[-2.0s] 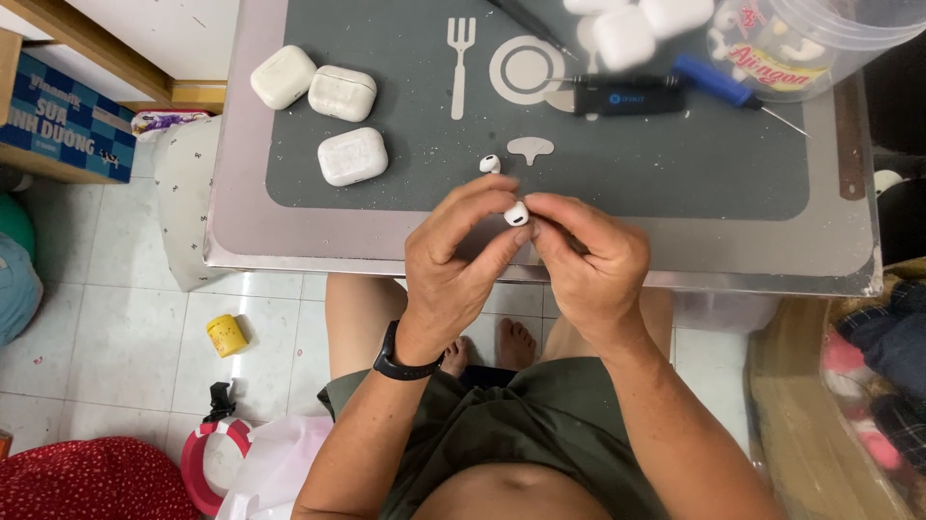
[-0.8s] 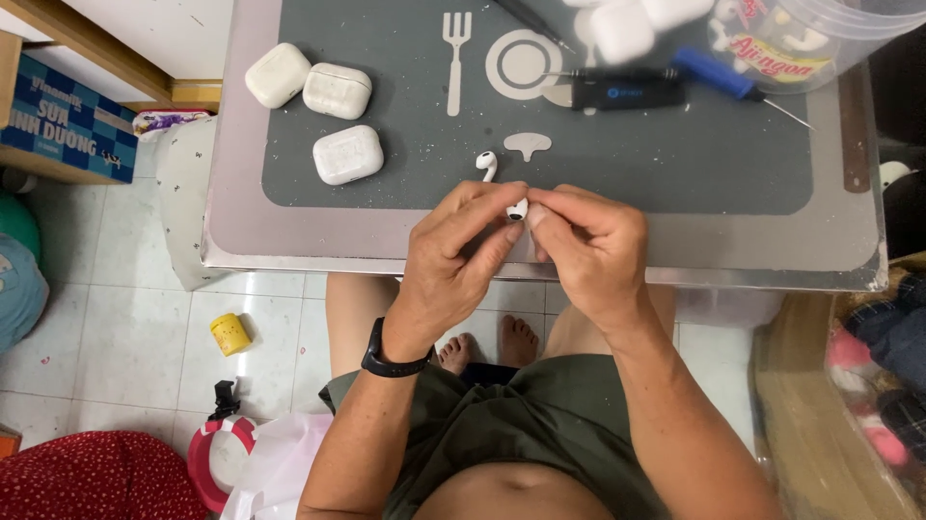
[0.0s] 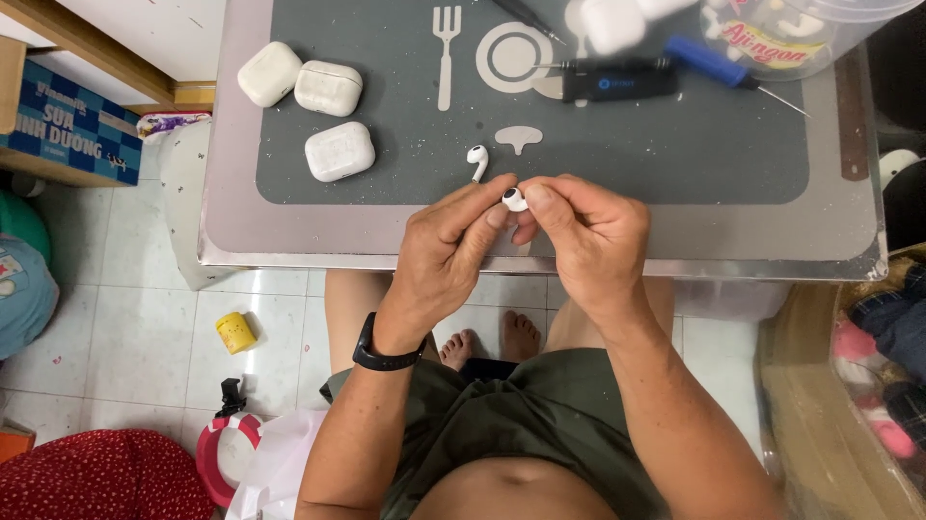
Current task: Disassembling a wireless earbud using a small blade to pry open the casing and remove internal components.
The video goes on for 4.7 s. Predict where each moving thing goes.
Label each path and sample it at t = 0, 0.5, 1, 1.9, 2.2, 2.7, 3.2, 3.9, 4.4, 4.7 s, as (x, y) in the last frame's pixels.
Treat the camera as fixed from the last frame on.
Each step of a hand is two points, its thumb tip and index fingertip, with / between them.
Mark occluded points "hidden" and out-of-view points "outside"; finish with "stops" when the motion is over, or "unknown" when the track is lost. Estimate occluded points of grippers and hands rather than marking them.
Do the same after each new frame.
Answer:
left hand: (498, 212)/(513, 176) (501, 212)/(513, 174) (493, 205)/(507, 173) (494, 203)/(505, 171) (505, 213)/(511, 177) (502, 215)/(518, 190) (501, 215)/(513, 183) (509, 227)/(516, 188) (489, 213)/(511, 198) (504, 226)/(513, 189)
right hand: (535, 189)/(514, 197) (535, 169)/(518, 186) (524, 185)/(513, 197) (523, 171)/(513, 199) (522, 173)/(515, 207) (520, 177)/(521, 224) (525, 181)/(512, 201) (528, 180)/(515, 204) (537, 182)/(513, 204) (529, 183)/(516, 204)

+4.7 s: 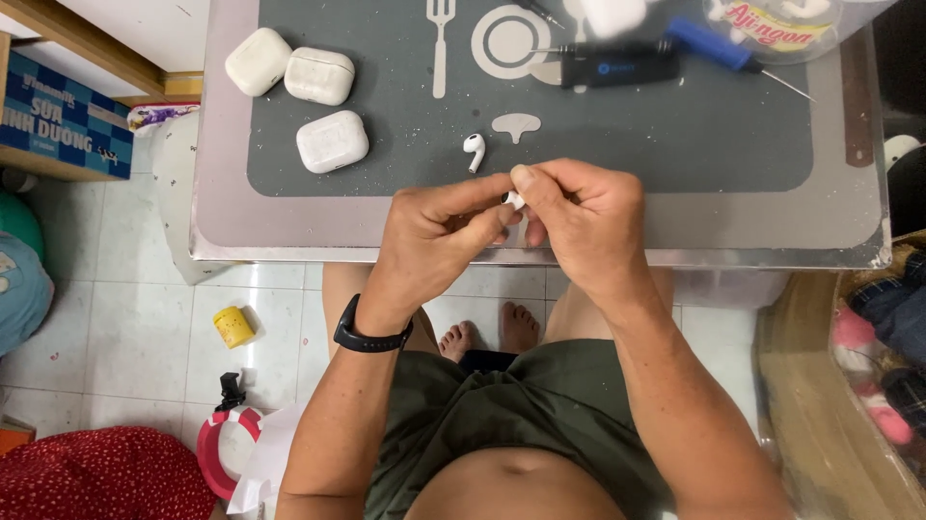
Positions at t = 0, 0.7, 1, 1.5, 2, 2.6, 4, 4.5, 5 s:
white wireless earbud: (514, 201) (511, 212) (511, 214) (514, 213) (508, 215) (518, 207) (516, 210) (554, 159) (548, 144)
white wireless earbud: (475, 149) (475, 149) (475, 149) (475, 149) (475, 149) (475, 149) (475, 149) (475, 149) (463, 126)
left hand: (499, 217)/(508, 178) (498, 225)/(507, 189) (494, 217)/(506, 191) (487, 209)/(504, 183) (498, 217)/(515, 192) (473, 194)/(492, 180) (507, 227)/(513, 188) (445, 166)/(447, 128) (520, 157)/(516, 121)
right hand: (524, 171)/(512, 193) (517, 188)/(516, 209) (523, 190)/(515, 211) (527, 192)/(519, 213) (527, 196)/(515, 211) (540, 188)/(525, 209) (532, 183)/(521, 207) (583, 149)/(571, 154) (586, 156)/(580, 148)

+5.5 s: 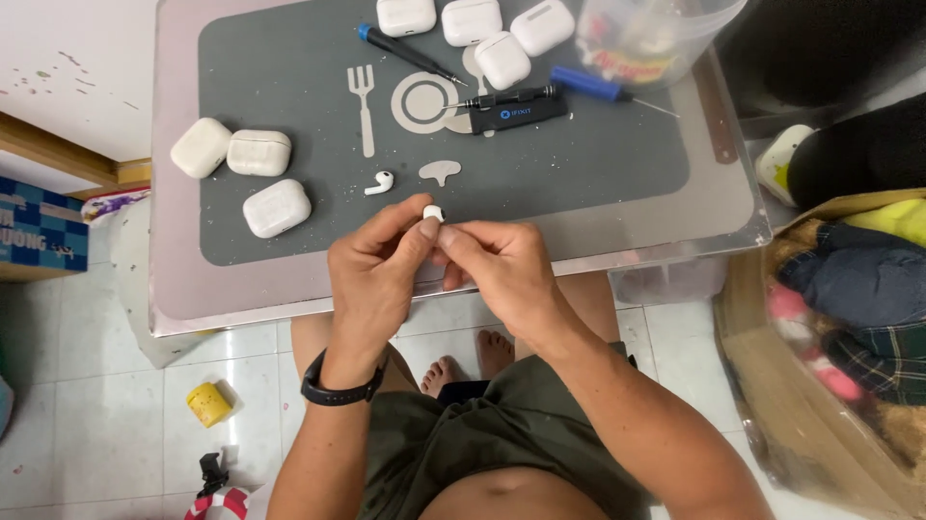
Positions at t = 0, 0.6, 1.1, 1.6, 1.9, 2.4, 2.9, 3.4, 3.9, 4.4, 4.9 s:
white wireless earbud: (433, 214) (423, 210) (436, 219) (436, 219) (436, 219) (431, 213) (435, 217) (441, 221) (446, 216) (458, 218) (471, 222)
black-handled pry blade: (508, 114) (508, 114) (508, 114) (516, 146) (509, 142) (463, 226) (458, 215) (464, 224) (469, 225) (488, 216) (521, 226)
right hand: (444, 233)/(434, 234) (557, 132)/(553, 111) (513, 142)/(518, 114) (525, 165)/(518, 142) (511, 163)/(507, 137) (489, 243)/(479, 209) (480, 240)/(472, 210) (487, 252)/(479, 221) (490, 253)/(482, 221) (510, 251)/(505, 215) (532, 261)/(531, 235)

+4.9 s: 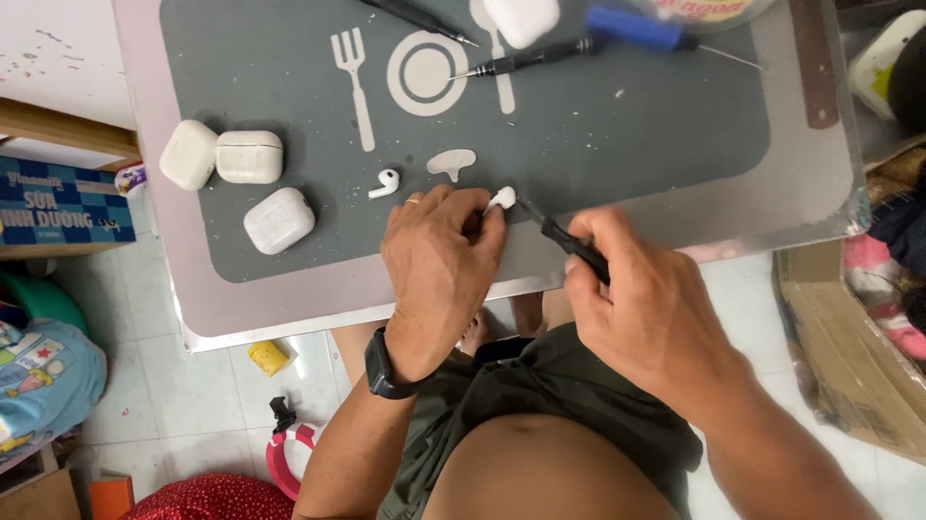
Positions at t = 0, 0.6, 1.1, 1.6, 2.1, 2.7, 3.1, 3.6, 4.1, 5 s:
white wireless earbud: (502, 198) (498, 203) (500, 206) (496, 204) (498, 200) (498, 206) (491, 216) (496, 225) stops
black-handled pry blade: (566, 240) (548, 233) (550, 236) (533, 230) (562, 209) (602, 182) (597, 209) (542, 254) (533, 263) (531, 264)
left hand: (491, 211)/(488, 209) (495, 220)/(494, 218) (497, 220)/(494, 220) (494, 218)/(493, 208) (493, 220)/(496, 211) (487, 226)/(481, 230) (501, 253)/(483, 218) (495, 240)/(498, 211) (494, 247)/(490, 220) (498, 245)/(483, 216)
right hand: (578, 259)/(576, 231) (558, 246)/(548, 199) (559, 250)/(546, 207) (558, 247)/(541, 205) (557, 246)/(536, 194) (604, 220)/(592, 164) (580, 237)/(589, 212) (543, 265)/(530, 217) (526, 270)/(522, 242) (522, 265)/(558, 291)

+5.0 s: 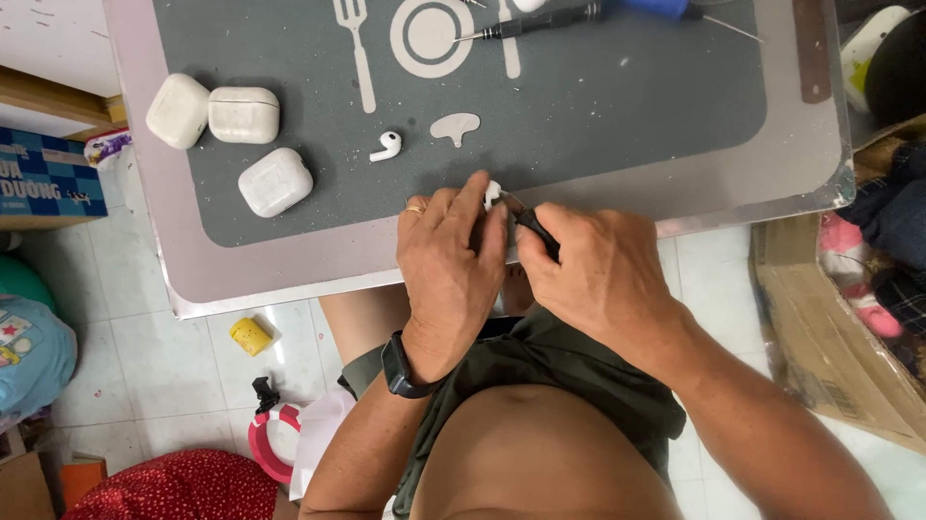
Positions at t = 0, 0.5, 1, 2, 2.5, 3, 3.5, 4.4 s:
white wireless earbud: (492, 192) (502, 180) (508, 188) (496, 178) (497, 178) (493, 177) stops
black-handled pry blade: (534, 225) (542, 217) (542, 174) (534, 176) (528, 193) (521, 188) (504, 193) (524, 186)
left hand: (501, 206)/(487, 175) (499, 199)/(488, 202) (500, 208)/(489, 215) (493, 192)/(487, 194) (492, 197)/(484, 203) (487, 196)/(478, 202) (485, 195)/(476, 204) (480, 189)/(479, 198)
right hand: (524, 226)/(559, 254) (531, 224)/(568, 255) (524, 191)/(564, 214) (533, 187)/(572, 231) (532, 195)/(569, 240) (524, 194)/(560, 229) (498, 208)/(526, 217) (522, 187)/(549, 231)

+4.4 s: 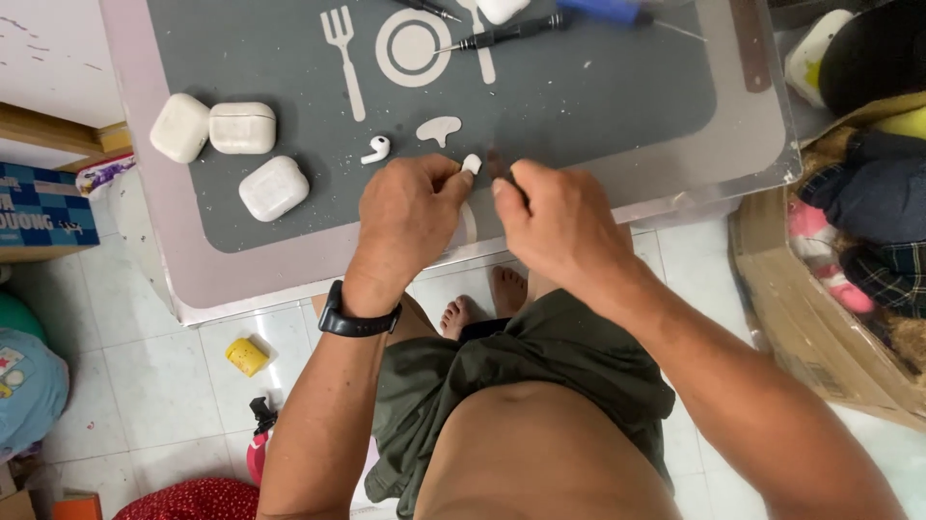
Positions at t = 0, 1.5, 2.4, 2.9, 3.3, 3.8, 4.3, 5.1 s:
white wireless earbud: (470, 165) (455, 157) (457, 191) (467, 207) (458, 186) (460, 187) (444, 188) (444, 189)
black-handled pry blade: (503, 173) (492, 153) (520, 179) (529, 196) (518, 148) (517, 158) (494, 210) (487, 214)
left hand: (464, 180)/(464, 191) (451, 179)/(460, 191) (456, 214)/(463, 218) (470, 227)/(471, 238) (464, 207)/(454, 176) (445, 193)/(451, 169) (431, 184)/(441, 178) (436, 192)/(445, 184)
right hand: (501, 174)/(530, 214) (490, 173)/(509, 191) (475, 203)/(468, 167) (478, 215)/(469, 188) (474, 176)/(474, 165) (512, 171)/(503, 180) (495, 209)/(526, 230) (488, 219)/(516, 234)

